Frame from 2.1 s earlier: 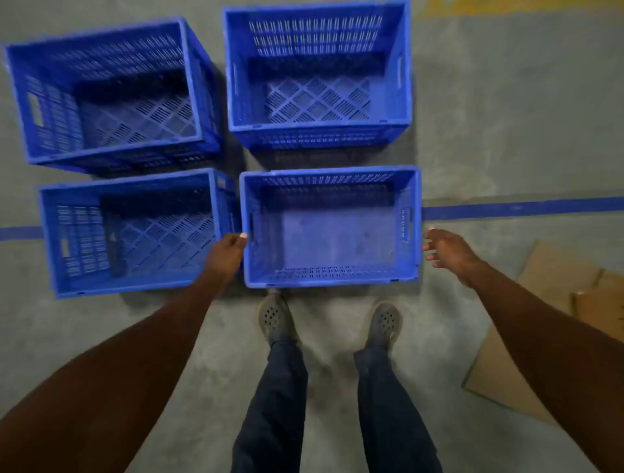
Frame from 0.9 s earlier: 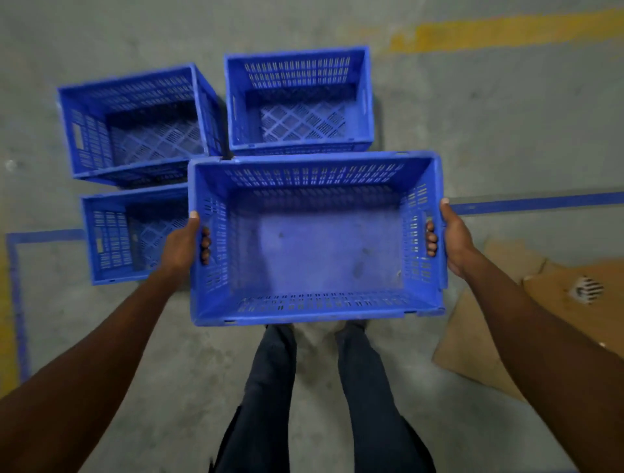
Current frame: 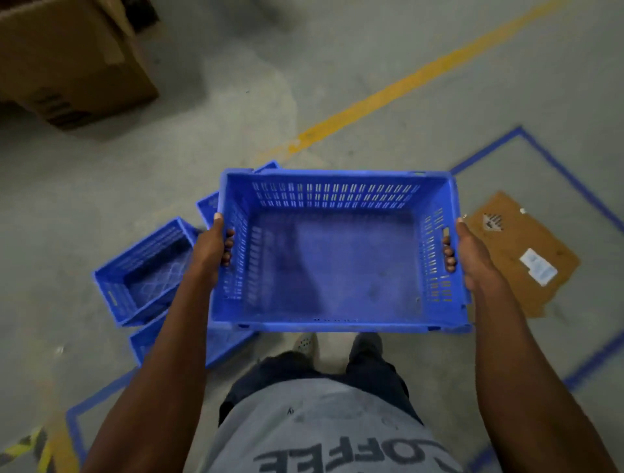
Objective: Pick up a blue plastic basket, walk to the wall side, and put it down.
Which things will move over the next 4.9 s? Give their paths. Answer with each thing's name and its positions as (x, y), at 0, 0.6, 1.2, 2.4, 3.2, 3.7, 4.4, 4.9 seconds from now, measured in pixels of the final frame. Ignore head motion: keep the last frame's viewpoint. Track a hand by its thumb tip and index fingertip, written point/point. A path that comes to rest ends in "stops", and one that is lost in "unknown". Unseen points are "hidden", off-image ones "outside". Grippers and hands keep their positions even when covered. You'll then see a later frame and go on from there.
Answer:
blue plastic basket with solid bottom: (339, 252) (509, 416) outside outside outside outside outside outside
left hand: (219, 212)/(232, 236) (462, 257)/(443, 283) outside outside outside outside outside outside
right hand: (457, 218)/(446, 242) outside outside outside outside outside outside outside

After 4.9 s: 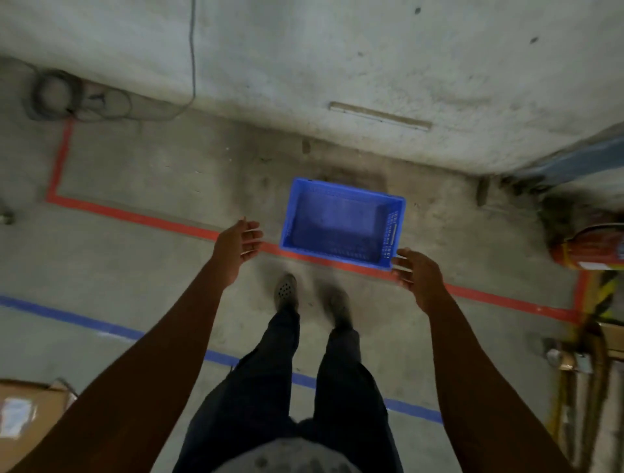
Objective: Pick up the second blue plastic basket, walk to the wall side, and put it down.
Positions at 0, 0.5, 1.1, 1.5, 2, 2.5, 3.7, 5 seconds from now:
left hand: (245, 221)/(260, 229) (168, 344)/(196, 336) outside outside outside outside outside outside
right hand: (406, 254)/(397, 253) (386, 274)/(380, 285) (203, 472)/outside outside outside outside outside outside

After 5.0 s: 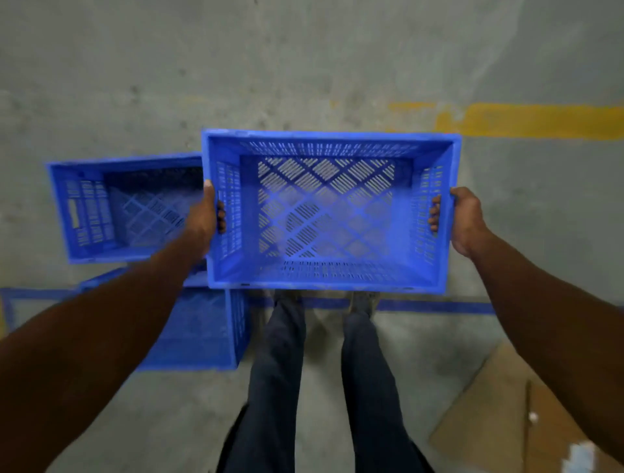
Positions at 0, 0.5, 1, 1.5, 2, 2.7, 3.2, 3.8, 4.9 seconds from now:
blue plastic basket with lattice bottom: (330, 211) (369, 299) outside outside outside outside outside outside outside
left hand: (208, 181)/(221, 208) outside/(38, 328) unknown
right hand: (450, 192)/(436, 205) outside unknown

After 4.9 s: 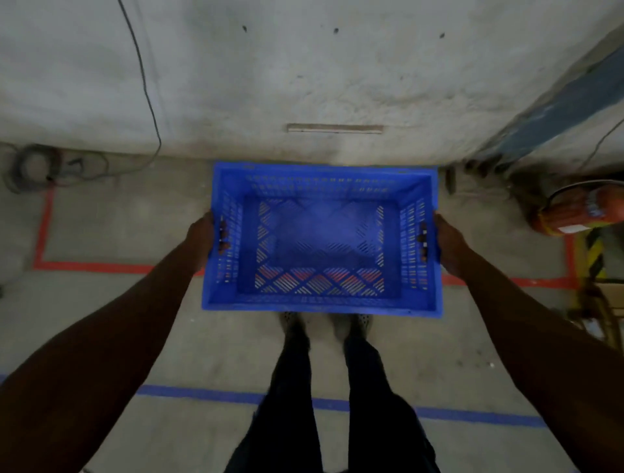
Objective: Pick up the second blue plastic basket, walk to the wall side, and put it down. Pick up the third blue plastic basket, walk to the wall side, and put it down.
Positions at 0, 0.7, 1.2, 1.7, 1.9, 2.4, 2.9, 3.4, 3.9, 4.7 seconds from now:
blue plastic basket with lattice bottom: (324, 240) (322, 223) (323, 224) (322, 227) (323, 228) (322, 228) (322, 228) (322, 228) (322, 228) hidden
left hand: (209, 211)/(225, 228) (257, 208)/(264, 218) (257, 211)/(265, 219) (256, 215)/(262, 224) (256, 217)/(255, 228) (252, 220)/(256, 220) (215, 227)/(230, 232) (150, 317)/(174, 311) outside outside
right hand: (436, 211)/(423, 230) (387, 210)/(380, 221) (386, 209)/(379, 221) (386, 213)/(379, 223) (386, 214)/(379, 224) (386, 219)/(384, 229) (393, 233)/(383, 245) (359, 247)/(353, 261) (223, 370)/(230, 382) outside

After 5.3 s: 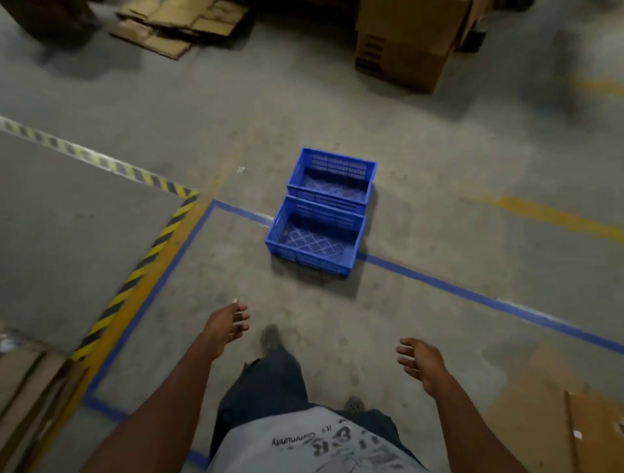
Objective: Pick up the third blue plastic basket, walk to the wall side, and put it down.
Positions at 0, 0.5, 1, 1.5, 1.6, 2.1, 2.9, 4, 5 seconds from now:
darker blue plastic basket with lattice bottom: (316, 237) (316, 237) (316, 237) (316, 237) (316, 237) (317, 235) (312, 209) (324, 138) (421, 356)
left hand: (238, 303)/(248, 312) (216, 220)/(223, 230) (243, 175)/(245, 185) (274, 196)/(273, 204) (279, 199)/(278, 207) (279, 202)/(281, 214) (269, 171)/(269, 183) (268, 69)/(267, 91) (519, 246)/(481, 254)
right hand: (409, 344)/(400, 344) (355, 252)/(349, 256) (357, 211)/(355, 217) (353, 212)/(350, 218) (355, 219)/(352, 225) (364, 228)/(361, 241) (364, 200)/(358, 207) (408, 130)/(393, 148) outside

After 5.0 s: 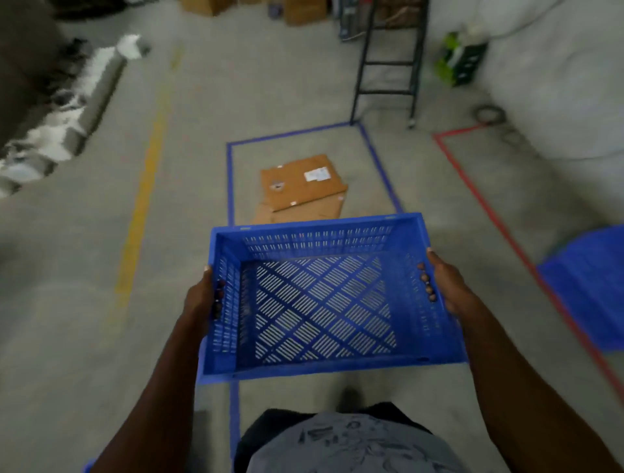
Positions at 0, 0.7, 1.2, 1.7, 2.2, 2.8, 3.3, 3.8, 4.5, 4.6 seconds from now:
darker blue plastic basket with lattice bottom: (330, 299) (479, 252) (581, 264) outside outside outside outside outside stops
left hand: (210, 263)/(223, 287) (436, 151)/(424, 175) (561, 156)/(541, 177) outside outside outside outside outside outside outside
right hand: (428, 249)/(417, 269) outside/(590, 305) outside outside outside outside outside outside outside outside

